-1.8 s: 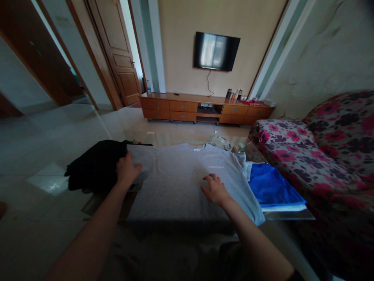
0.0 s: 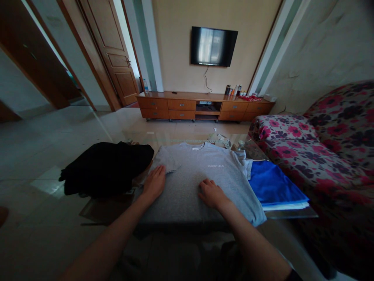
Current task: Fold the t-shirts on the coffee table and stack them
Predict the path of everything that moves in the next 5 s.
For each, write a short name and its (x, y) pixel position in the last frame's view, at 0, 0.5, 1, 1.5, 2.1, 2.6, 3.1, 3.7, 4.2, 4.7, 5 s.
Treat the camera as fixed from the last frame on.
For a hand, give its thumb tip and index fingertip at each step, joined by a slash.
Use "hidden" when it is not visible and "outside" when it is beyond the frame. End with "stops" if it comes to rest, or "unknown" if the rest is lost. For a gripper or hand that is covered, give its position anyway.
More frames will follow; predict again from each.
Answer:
left hand: (164, 177)/(166, 169) (163, 177)/(165, 171) (140, 184)/(143, 180) (152, 180)/(154, 178) (161, 182)/(161, 175) (168, 173)/(168, 165) (163, 168)/(160, 161) (165, 164)/(161, 157) (164, 175)/(164, 167) stops
right hand: (201, 194)/(200, 188) (202, 194)/(200, 187) (201, 195)/(200, 187) (200, 194)/(199, 186) (188, 197)/(190, 183) (192, 194)/(193, 181) (193, 195)/(194, 181) (240, 163)/(245, 161) unknown

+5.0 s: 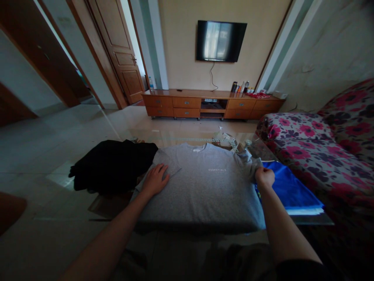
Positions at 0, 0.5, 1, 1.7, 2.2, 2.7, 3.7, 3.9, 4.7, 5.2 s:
left hand: (168, 175)/(167, 167) (168, 175)/(168, 167) (168, 175)/(167, 167) (168, 175)/(168, 167) (168, 175)/(167, 167) (168, 175)/(168, 167) (168, 176)/(167, 167) (169, 175)/(167, 165) (165, 182)/(164, 169) (169, 167)/(165, 157)
right hand: (261, 168)/(261, 169) (264, 168)/(270, 172) (270, 169)/(273, 167) (227, 178)/(226, 178) (228, 179)/(228, 180) (235, 183)/(241, 173) (230, 181)/(231, 171) (227, 180)/(230, 169) (224, 180)/(226, 170) (219, 167)/(223, 160)

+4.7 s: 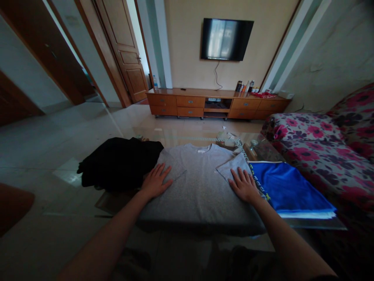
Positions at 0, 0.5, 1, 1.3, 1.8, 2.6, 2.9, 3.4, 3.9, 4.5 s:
grey t-shirt: (199, 191) (199, 192) (200, 194) (200, 192) (199, 192) (200, 193) (201, 196) (199, 198) (201, 200) (201, 227)
left hand: (171, 181)/(170, 168) (175, 166)/(170, 156) (175, 160)/(169, 151) (173, 159)/(168, 148) (172, 170)/(172, 162) (160, 183)/(160, 173) (142, 196)/(140, 204) (123, 247)/(127, 242) (138, 246)/(137, 242) (111, 263)/(120, 249)
right hand: (231, 181)/(233, 171) (225, 168)/(230, 160) (227, 161)/(237, 155) (228, 160)/(236, 155) (218, 168)/(223, 160) (238, 181)/(244, 173) (261, 190)/(258, 196) unknown

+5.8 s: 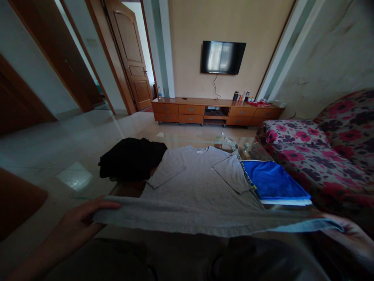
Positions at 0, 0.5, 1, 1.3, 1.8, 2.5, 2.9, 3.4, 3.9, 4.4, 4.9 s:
grey t-shirt: (200, 195) (200, 193) (200, 192) (200, 183) (199, 181) (200, 179) (200, 180) (199, 174) (199, 173) (198, 174) (200, 178)

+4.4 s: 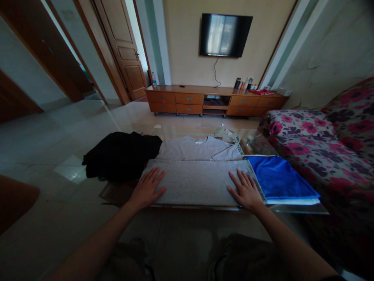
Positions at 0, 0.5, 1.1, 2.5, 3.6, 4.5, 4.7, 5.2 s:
grey t-shirt: (198, 172) (199, 177) (198, 176) (198, 180) (199, 186) stops
left hand: (164, 189)/(165, 173) (160, 183)/(160, 169) (158, 174)/(156, 163) (167, 145)/(163, 139) (145, 169)/(147, 168) (167, 200)/(171, 199) (166, 201)/(170, 200) (161, 201)/(169, 200)
right hand: (231, 189)/(232, 174) (236, 183)/(239, 170) (238, 176)/(243, 166) (234, 150)/(237, 146) (257, 178)/(255, 176) (233, 205)/(226, 202) (234, 207)/(228, 206) (241, 207)/(232, 204)

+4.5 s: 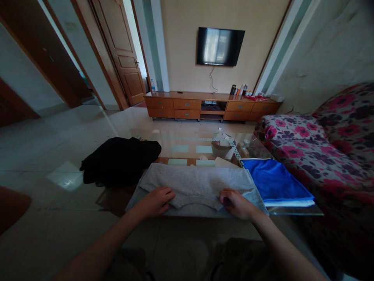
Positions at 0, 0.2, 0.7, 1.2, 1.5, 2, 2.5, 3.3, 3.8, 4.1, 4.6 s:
left hand: (165, 204)/(170, 203) (164, 205)/(169, 204) (159, 205)/(167, 204) (142, 190)/(151, 188) (141, 189)/(151, 186) (145, 194)/(148, 194) (177, 188)/(176, 170) (193, 181)/(196, 170) (186, 178)/(183, 165) (173, 175)/(166, 165) (161, 174)/(154, 165)
right hand: (230, 207)/(224, 205) (232, 210)/(226, 209) (239, 210)/(230, 207) (251, 194)/(244, 193) (252, 192)/(247, 192) (248, 190)/(246, 192) (217, 182)/(220, 171) (194, 179)/(195, 168) (200, 178)/(205, 167) (212, 175)/(217, 166) (230, 173)/(236, 167)

